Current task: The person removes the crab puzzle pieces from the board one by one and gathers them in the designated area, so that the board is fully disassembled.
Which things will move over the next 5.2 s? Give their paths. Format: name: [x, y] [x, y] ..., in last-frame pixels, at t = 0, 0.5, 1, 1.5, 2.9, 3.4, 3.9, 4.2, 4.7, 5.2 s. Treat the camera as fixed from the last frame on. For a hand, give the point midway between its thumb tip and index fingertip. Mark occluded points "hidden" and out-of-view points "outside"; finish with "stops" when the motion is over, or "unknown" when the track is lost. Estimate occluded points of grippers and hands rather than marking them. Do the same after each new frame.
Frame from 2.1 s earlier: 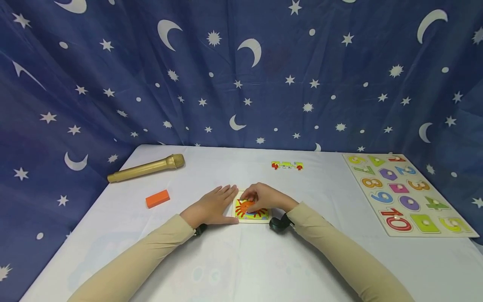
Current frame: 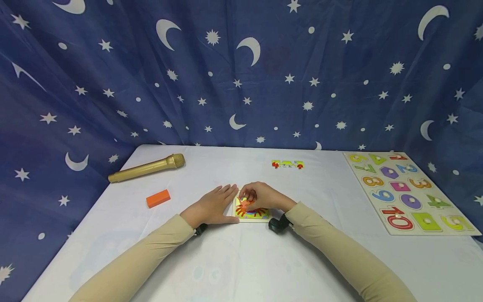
yellow jigsaw piece with orange crab side: [243, 202] [244, 202] [243, 202] [244, 202] [243, 200] [264, 189] [276, 177] [276, 174] stops
right hand: [242, 205] [242, 205] [242, 204] [243, 204] [244, 201] [266, 190] [278, 177] [279, 174] stops

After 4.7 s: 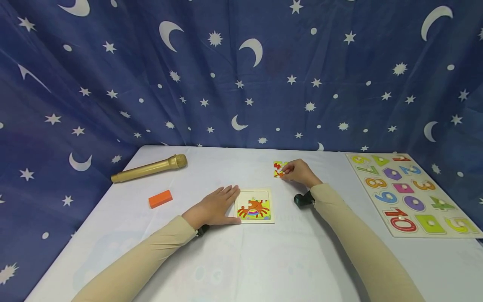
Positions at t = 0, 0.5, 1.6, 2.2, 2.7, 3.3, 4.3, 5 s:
right hand: [281, 176] [281, 174] [281, 174] [260, 197] [256, 204] stops

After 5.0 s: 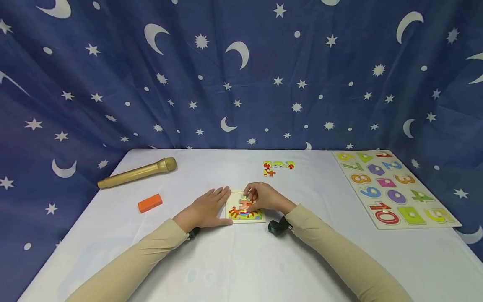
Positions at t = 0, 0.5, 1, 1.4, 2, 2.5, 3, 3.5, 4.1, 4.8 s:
orange crab body jigsaw piece: [245, 202] [246, 204] [246, 203] [246, 202] [245, 199] [264, 187] [279, 175] stops
right hand: [245, 204] [246, 204] [247, 205] [247, 204] [247, 201] [266, 190] [282, 177] stops

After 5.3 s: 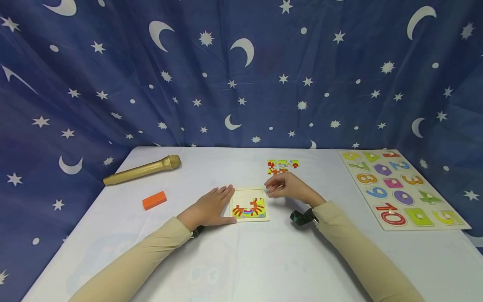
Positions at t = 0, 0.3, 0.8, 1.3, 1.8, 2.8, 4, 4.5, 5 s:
right hand: [267, 192] [259, 202] stops

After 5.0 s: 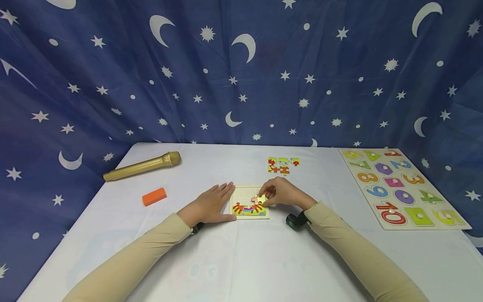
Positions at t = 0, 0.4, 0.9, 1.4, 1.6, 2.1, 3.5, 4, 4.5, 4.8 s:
yellow jigsaw piece with orange crab side: [260, 199] [261, 198] [273, 194] [293, 178] [297, 173] stops
right hand: [261, 201] [262, 201] [276, 196] [295, 180] [299, 175] [298, 171] [299, 171] [299, 169] [282, 177] [264, 190]

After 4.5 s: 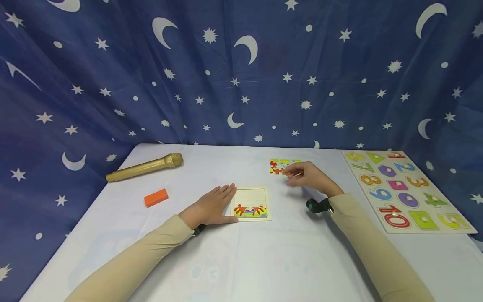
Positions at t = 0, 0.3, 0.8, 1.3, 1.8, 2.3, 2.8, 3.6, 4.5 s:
corner jigsaw piece with crab legs: [240, 211] [240, 211] [240, 211] [240, 212] [239, 211] [240, 210] [240, 210] [240, 210] [262, 195]
right hand: [284, 179] [266, 192] [245, 209] [243, 212] [242, 212] [242, 212] [241, 211] [241, 212] [263, 197]

